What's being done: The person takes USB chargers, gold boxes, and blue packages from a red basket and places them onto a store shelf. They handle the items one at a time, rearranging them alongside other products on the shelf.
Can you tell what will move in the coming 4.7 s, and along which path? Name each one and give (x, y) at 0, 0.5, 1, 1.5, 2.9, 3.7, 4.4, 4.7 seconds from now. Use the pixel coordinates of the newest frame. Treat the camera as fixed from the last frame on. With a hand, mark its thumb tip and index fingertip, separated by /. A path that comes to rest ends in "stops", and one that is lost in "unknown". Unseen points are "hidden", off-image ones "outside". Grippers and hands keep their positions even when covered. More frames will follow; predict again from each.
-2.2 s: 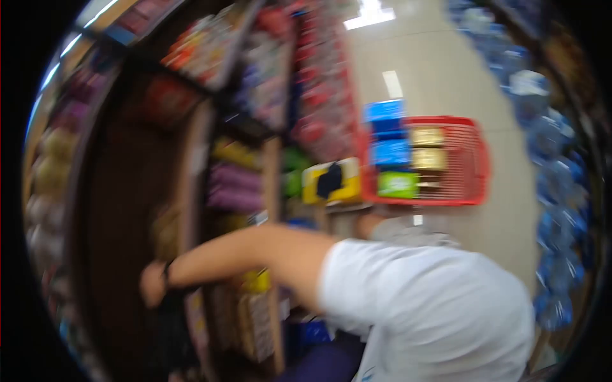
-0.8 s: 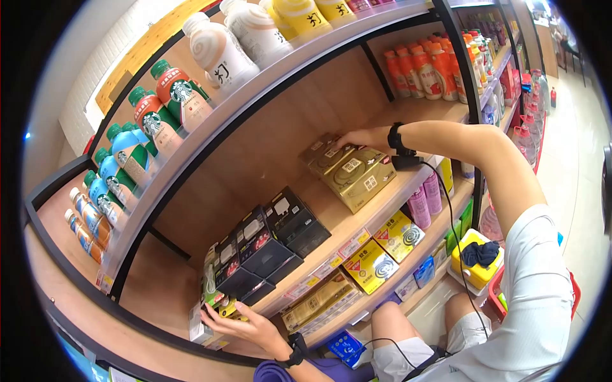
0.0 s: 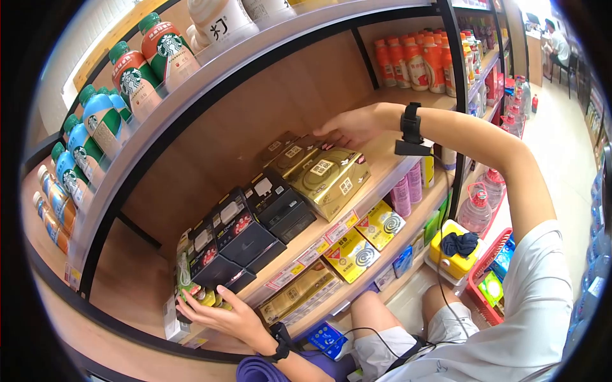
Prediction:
left hand: (215, 288)/(182, 289) (217, 289)/(184, 289) (292, 127)/(290, 131) (313, 140)/(297, 151) (473, 143)/(455, 118) (515, 300)/(513, 299) (517, 289)/(507, 294) (517, 278)/(511, 289)
right hand: (316, 134)/(314, 145) (322, 158)/(322, 166) (325, 146)/(327, 158) (353, 194)/(341, 150) (498, 235)/(504, 204) (538, 297)/(531, 301) (534, 291)/(528, 291) (532, 287)/(525, 286)

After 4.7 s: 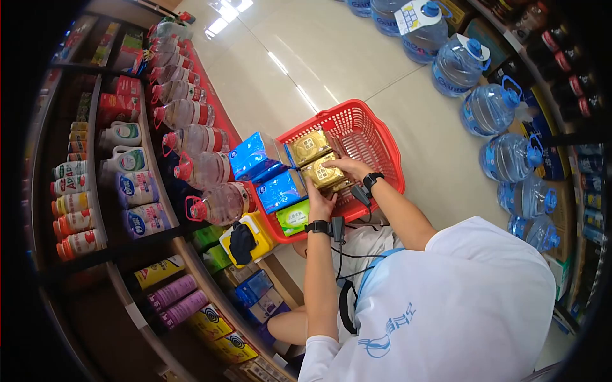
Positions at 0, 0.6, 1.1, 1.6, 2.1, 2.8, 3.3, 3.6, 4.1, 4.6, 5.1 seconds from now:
stack of three gold tissue packs: (325, 173) (334, 175) (329, 174) (325, 175) (329, 183) (251, 302) (241, 334) (239, 332) (252, 336) outside (129, 356)
left hand: (305, 176)/(320, 176) (323, 181)/(334, 182) (313, 176)/(326, 172) (300, 189)/(300, 181) (312, 200)/(320, 185) (292, 368)/(241, 360) (273, 381)/(249, 367) (266, 381)/(247, 369) outside/(243, 379) outside outside/(121, 367)
right hand: (324, 165)/(322, 166) (332, 169)/(329, 173) (323, 165)/(321, 169) (324, 168)/(317, 177) (328, 186)/(321, 170) (329, 334)/(299, 326) (299, 379)/outside outside (285, 378)/(251, 372) outside outside/(125, 367)

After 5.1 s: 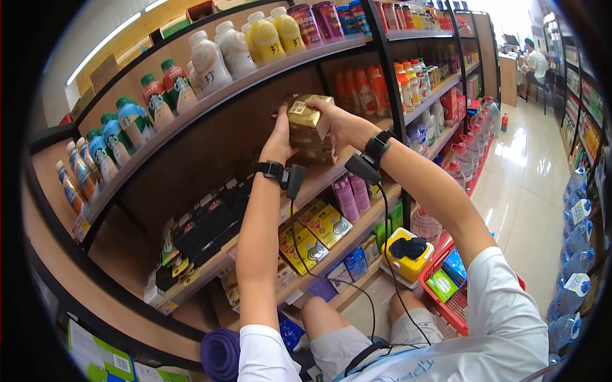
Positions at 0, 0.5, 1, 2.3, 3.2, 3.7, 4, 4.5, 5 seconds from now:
stack of three gold tissue packs: (312, 129) (313, 129) (304, 130) (280, 128) (267, 140) (272, 140) (281, 140) hidden hidden
left hand: (285, 102)/(306, 114) (301, 117)/(298, 107) (295, 127)/(292, 103) (272, 137)/(269, 106) (250, 153)/(239, 138) (252, 157)/(251, 140) (244, 143)/(239, 148) (453, 201)/(445, 190) (480, 283)/(477, 285)
right hand: (306, 102)/(312, 120) (318, 105)/(323, 109) (310, 134)/(321, 126) (298, 157)/(286, 151) (279, 136)/(273, 123) (279, 136)/(277, 124) (312, 126)/(313, 116) (503, 273)/(504, 273) (499, 287)/(495, 290)

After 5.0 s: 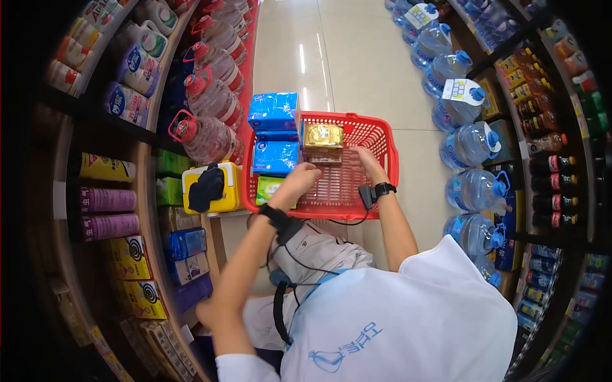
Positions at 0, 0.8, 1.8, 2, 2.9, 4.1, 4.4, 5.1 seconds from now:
gold tissue pack: (323, 136) (319, 138) (349, 138) (364, 129) (334, 142) (348, 164) (339, 150) (340, 167)
gold tissue pack: (323, 153) (323, 153) (321, 146) (322, 145) (320, 148) (323, 158) (318, 157) (329, 177)
gold tissue pack: (323, 161) hidden hidden hidden hidden (321, 177) (328, 180) (328, 180)
left hand: (320, 171)/(318, 169) (321, 179)/(320, 177) (319, 165)/(311, 166) (318, 154)/(317, 158) (327, 153)/(311, 162) (328, 172)/(310, 161) (323, 161)/(310, 150) (319, 162)/(326, 172)
right hand: (352, 146)/(349, 149) (332, 152)/(332, 150) (365, 137)/(362, 136) (379, 131)/(373, 131) (350, 142)/(346, 138) (358, 164)/(353, 155) (351, 147)/(344, 142) (351, 164)/(347, 164)

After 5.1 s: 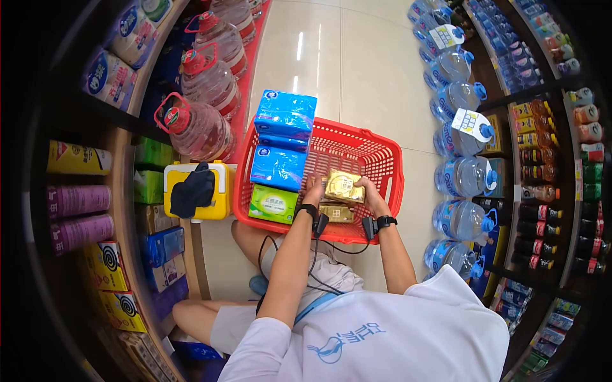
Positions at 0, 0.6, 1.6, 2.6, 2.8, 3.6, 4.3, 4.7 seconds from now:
gold tissue pack: (345, 186) (351, 190) (352, 185) (378, 168) (373, 157) (370, 155) (346, 170) (344, 173)
gold tissue pack: (326, 189) (326, 186) (336, 196) (335, 180) (335, 181) (335, 180) (326, 181) (328, 184)
left hand: (319, 173)/(323, 183) (328, 184)/(321, 177) (327, 184)/(330, 188) (324, 177)/(318, 168) (324, 179)/(318, 170) (321, 183)/(317, 172) (324, 185)/(319, 170) (319, 172)/(322, 174)
right hand: (356, 183)/(349, 180) (363, 187)/(354, 183) (364, 181)/(352, 181) (392, 175)/(388, 165) (387, 163)/(386, 154) (378, 173)/(370, 165) (341, 180)/(365, 172) (336, 181)/(356, 177)

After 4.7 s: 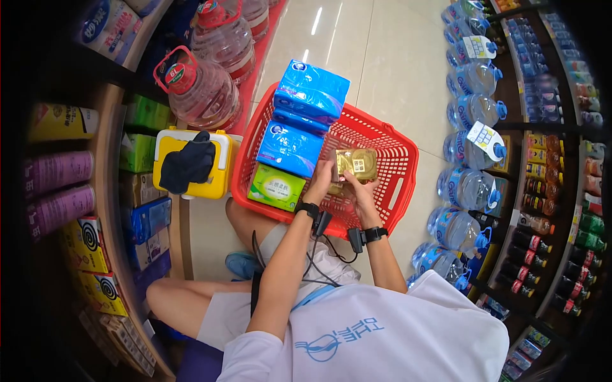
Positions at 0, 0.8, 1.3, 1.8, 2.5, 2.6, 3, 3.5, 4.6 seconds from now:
gold tissue pack: (357, 164) (349, 191) (349, 188) (363, 261) hidden hidden hidden hidden hidden
gold tissue pack: (336, 172) (332, 184) (339, 198) (353, 226) hidden hidden hidden hidden hidden
gold tissue pack: (335, 188) (321, 181) (324, 193) (331, 220) hidden hidden hidden hidden hidden
left hand: (330, 158)/(331, 160) (340, 203)/(356, 197) (321, 178)/(344, 166) (316, 211)/(333, 190) unknown
right hand: (348, 172)/(367, 170) (351, 189)/(335, 168) (355, 175)/(351, 178) (355, 312)/(359, 241) unknown

